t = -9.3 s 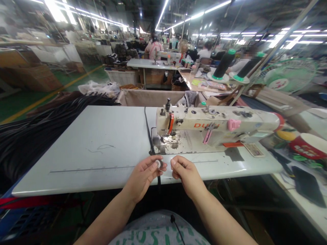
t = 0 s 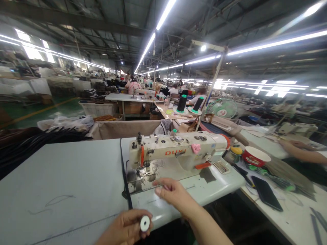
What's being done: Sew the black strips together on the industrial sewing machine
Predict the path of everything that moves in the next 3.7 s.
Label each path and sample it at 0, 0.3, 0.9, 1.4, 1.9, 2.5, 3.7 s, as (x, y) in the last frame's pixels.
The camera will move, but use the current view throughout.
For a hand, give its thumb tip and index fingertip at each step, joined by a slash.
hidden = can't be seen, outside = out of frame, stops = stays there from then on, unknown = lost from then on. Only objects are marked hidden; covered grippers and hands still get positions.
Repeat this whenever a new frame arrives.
metal bobbin case: (145, 225) (135, 193) (133, 189) (133, 191) (132, 195) (129, 195) (145, 226)
wound metal bobbin: (145, 223) (134, 191) (133, 187) (133, 189) (132, 193) (129, 193) (146, 225)
pink thread snips: hidden (177, 193) (165, 203) (161, 202) (159, 198) (162, 201) (172, 215)
left hand: (141, 224)/(149, 216) (132, 194)/(136, 187) (132, 191)/(134, 186) (131, 194)/(133, 188) (130, 197)/(133, 191) (127, 197)/(129, 191) (143, 228)/(148, 218)
right hand: (154, 188)/(155, 189) (170, 196)/(179, 207) (166, 203)/(169, 207) (162, 204)/(165, 205) (159, 198)/(162, 201) (162, 202)/(165, 203) (172, 216)/(168, 210)

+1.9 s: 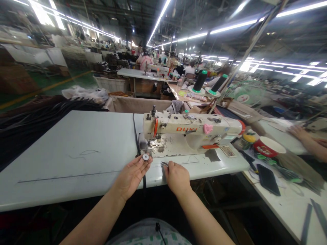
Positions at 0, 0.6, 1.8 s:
metal bobbin case: (146, 158) (143, 158) (156, 180)
wound metal bobbin: (146, 157) (143, 156) (157, 179)
pink thread snips: (167, 165) (169, 167) (178, 178)
left hand: (144, 159)/(146, 155) (142, 159)/(143, 155) (155, 181)/(158, 175)
right hand: (167, 165)/(169, 168) (169, 168)/(172, 170) (178, 178)/(174, 174)

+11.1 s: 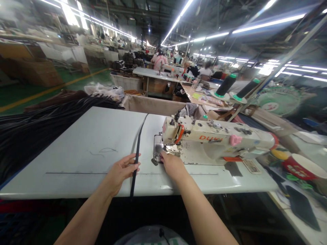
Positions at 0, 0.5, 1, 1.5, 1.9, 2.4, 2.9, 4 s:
pink thread snips: hidden (161, 166) (159, 163) (158, 162) (182, 162) (198, 166) stops
long black strip: (137, 157) (140, 155) (151, 156) (153, 156) (152, 156) (167, 160) (165, 158) (165, 157)
left hand: (139, 163)/(139, 155) (144, 162)/(145, 151) (152, 164)/(155, 156) (154, 164)/(157, 160) (154, 163)/(155, 160) (169, 178)/(173, 172) (150, 160)/(142, 146) (164, 159)/(163, 147)
right hand: (162, 159)/(161, 157) (165, 165)/(161, 170) (161, 164)/(159, 163) (161, 161)/(159, 162) (181, 163)/(180, 162) (170, 181)/(170, 191) (170, 176)/(168, 166) (166, 168)/(166, 159)

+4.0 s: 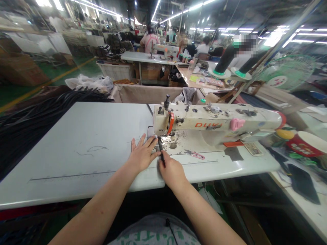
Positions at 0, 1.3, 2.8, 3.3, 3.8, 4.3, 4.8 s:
long black strip: (161, 148) (160, 147) (161, 151) (163, 156) (164, 159) stops
left hand: (159, 151)/(158, 139) (158, 155)/(157, 141) (154, 153)/(160, 146) (160, 160)/(163, 150) (160, 152)/(163, 148) stops
right hand: (161, 160)/(162, 151) (162, 160)/(163, 149) (164, 173)/(163, 159) (166, 175)/(166, 159) (160, 175)/(162, 177) (164, 194)/(161, 210) (165, 207)/(162, 225)

